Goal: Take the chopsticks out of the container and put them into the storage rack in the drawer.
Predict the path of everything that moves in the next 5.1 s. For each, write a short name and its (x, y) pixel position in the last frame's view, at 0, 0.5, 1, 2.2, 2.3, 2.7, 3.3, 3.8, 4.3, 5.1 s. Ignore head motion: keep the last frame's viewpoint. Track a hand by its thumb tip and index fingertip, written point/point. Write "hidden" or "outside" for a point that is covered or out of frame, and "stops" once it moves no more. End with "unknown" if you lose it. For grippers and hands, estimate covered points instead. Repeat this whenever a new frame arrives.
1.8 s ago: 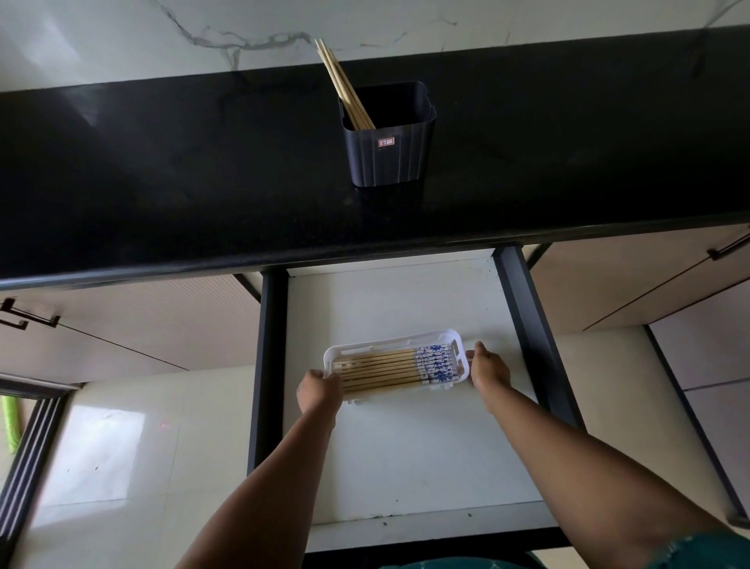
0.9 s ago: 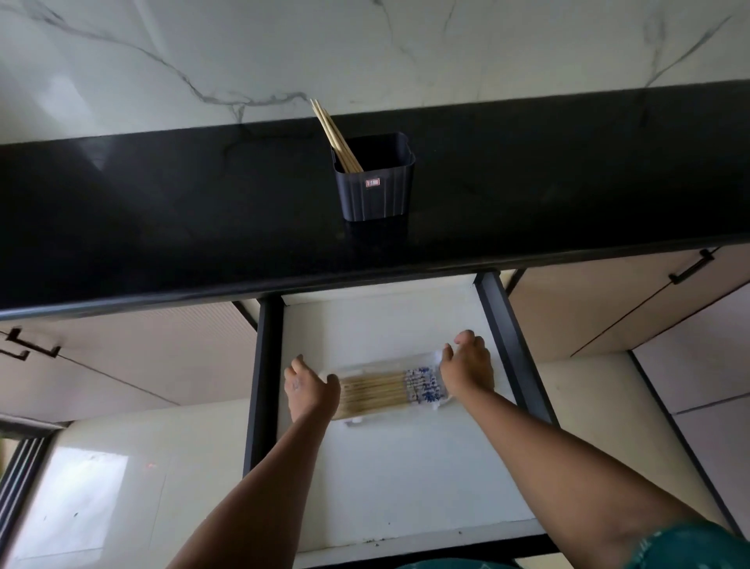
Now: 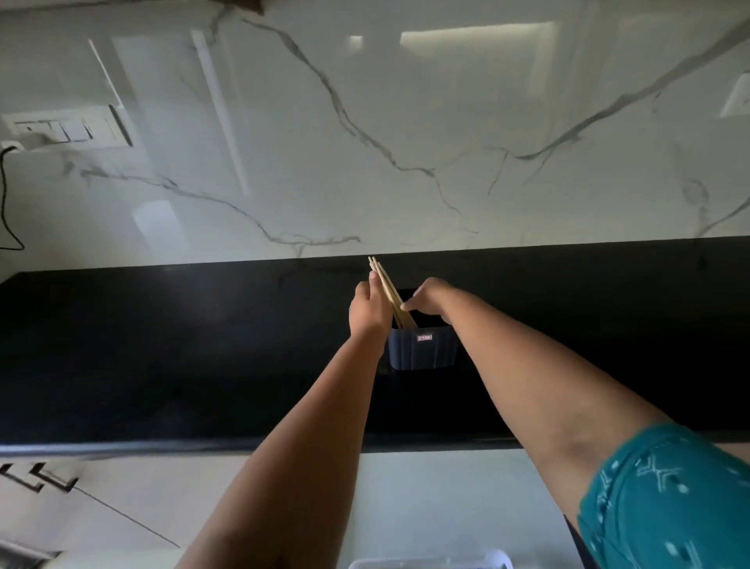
bunch of wooden chopsticks with blue-patterned ends: (397, 306) (399, 266) (441, 362) outside hidden hidden hidden hidden hidden hidden
white plastic storage rack: (431, 564) (431, 564) (431, 564) (431, 564) (431, 564) (431, 564) (431, 564) outside outside outside
left hand: (371, 273)/(384, 286) (373, 284)/(379, 285) (397, 433)/(427, 439) outside outside outside outside outside outside outside
right hand: (400, 312)/(417, 304) (392, 280)/(391, 282) (421, 390)/(419, 395) outside outside outside outside outside/(496, 561) outside outside

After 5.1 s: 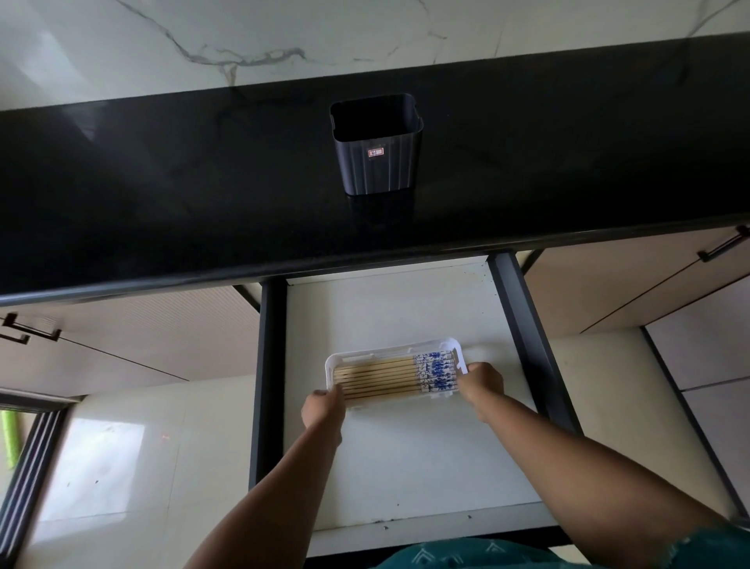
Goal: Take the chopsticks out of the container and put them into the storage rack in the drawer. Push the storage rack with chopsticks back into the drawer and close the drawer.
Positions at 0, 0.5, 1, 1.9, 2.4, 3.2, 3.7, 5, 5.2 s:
kitchen drawer with white interior and black sides: (407, 407) (407, 407) (407, 407) (407, 407) (407, 407) (407, 407) (421, 465) (393, 297) (392, 284)
left hand: (333, 391)/(340, 402) (335, 386)/(335, 385) (338, 380)/(340, 375) (330, 398)/(342, 389) (332, 392)/(342, 381) (357, 449)/(339, 416) outside (363, 381)/(354, 331) (364, 350)/(345, 303)
right hand: (460, 375)/(458, 382) (460, 381)/(462, 368) (461, 368)/(455, 354) (464, 371)/(466, 375) (465, 368)/(460, 373) (450, 433)/(464, 404) outside/(470, 565) (435, 374)/(446, 322) (429, 339)/(443, 289)

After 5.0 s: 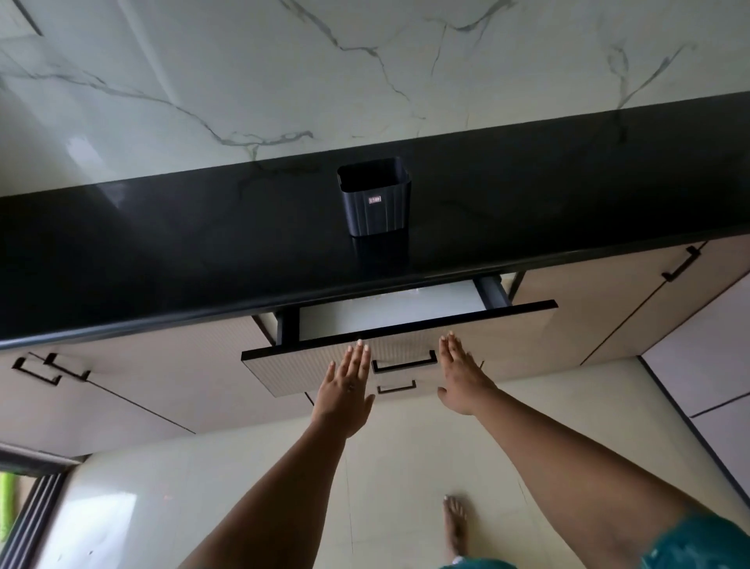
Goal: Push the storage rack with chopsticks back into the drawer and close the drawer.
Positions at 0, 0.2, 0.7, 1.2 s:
left hand: (373, 392)/(363, 346) (373, 367)/(354, 325) (376, 331)/(356, 301) (372, 332)/(360, 322)
right hand: (438, 384)/(444, 336) (430, 354)/(439, 309) (417, 331)/(423, 290) (412, 337)/(419, 307)

